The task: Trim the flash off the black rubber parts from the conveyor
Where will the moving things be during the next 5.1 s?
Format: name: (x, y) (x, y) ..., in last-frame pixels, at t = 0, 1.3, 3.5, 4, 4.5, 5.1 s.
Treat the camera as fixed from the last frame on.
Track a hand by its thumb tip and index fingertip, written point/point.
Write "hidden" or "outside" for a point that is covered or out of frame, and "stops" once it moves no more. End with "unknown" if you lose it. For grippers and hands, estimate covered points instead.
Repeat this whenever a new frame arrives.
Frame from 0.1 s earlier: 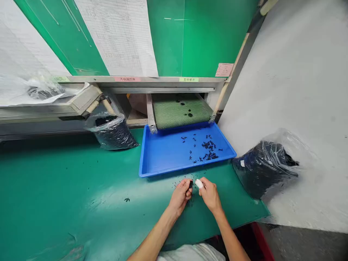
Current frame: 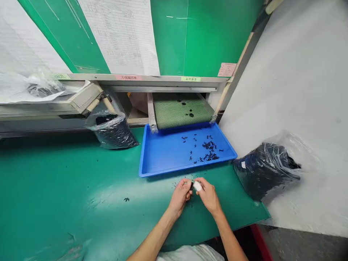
thin metal trimming tool: (198, 186) hidden hidden hidden (202, 194) (197, 201)
left hand: (191, 180)/(190, 184) (194, 115)/(195, 116) (194, 113)/(194, 114) (197, 126)/(198, 128) (189, 193)/(191, 189) (188, 198)/(188, 195)
right hand: (196, 186)/(194, 185) (209, 179)/(206, 178) unknown

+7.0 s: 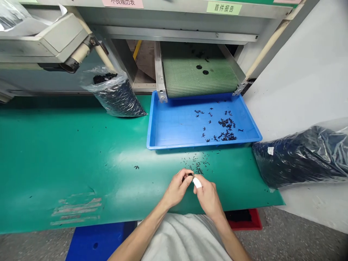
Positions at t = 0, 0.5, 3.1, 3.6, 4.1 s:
thin metal trimming tool: (197, 179) (203, 174) hidden hidden (218, 162)
left hand: (192, 176)/(194, 175) (186, 168)/(190, 168) (215, 145)/(212, 148) unknown
right hand: (200, 184)/(191, 180) (206, 177)/(198, 174) unknown

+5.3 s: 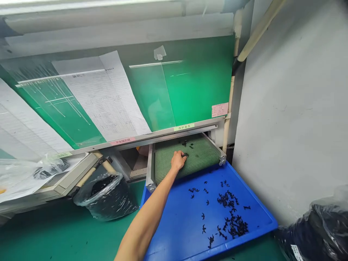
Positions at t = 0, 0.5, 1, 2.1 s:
round black rubber part: (185, 154) outside hidden outside
left hand: (185, 157)/(185, 156) outside outside outside

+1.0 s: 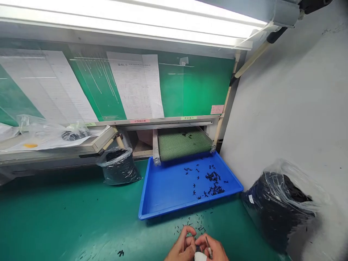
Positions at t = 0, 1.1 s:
thin metal trimming tool: (209, 247) (204, 235)
left hand: (194, 243)/(194, 237) (182, 222)/(182, 228)
right hand: (198, 256)/(195, 247) (204, 239)/(200, 233)

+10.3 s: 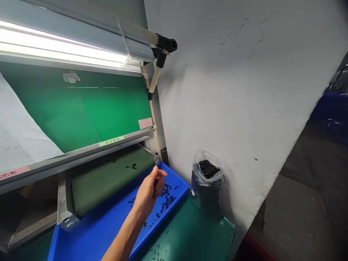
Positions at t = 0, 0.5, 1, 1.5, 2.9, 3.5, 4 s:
left hand: (158, 167)/(166, 176) (212, 143)/(217, 152) (164, 206)/(168, 206) outside outside outside outside

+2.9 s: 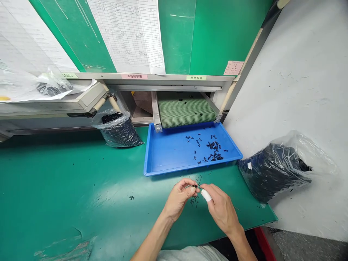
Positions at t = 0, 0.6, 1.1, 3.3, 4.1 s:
thin metal trimming tool: (207, 191) (218, 198) (219, 199) (207, 187) (210, 179)
black rubber part: hidden hidden hidden (208, 141) (200, 172)
left hand: (196, 188)/(195, 185) (195, 190)/(195, 185) (196, 191)/(197, 189) (210, 142)/(210, 141) (202, 173)/(201, 171)
right hand: (210, 195)/(199, 188) (212, 197)/(198, 189) (209, 197)/(197, 190) (210, 194)/(204, 187) (215, 185)/(204, 177)

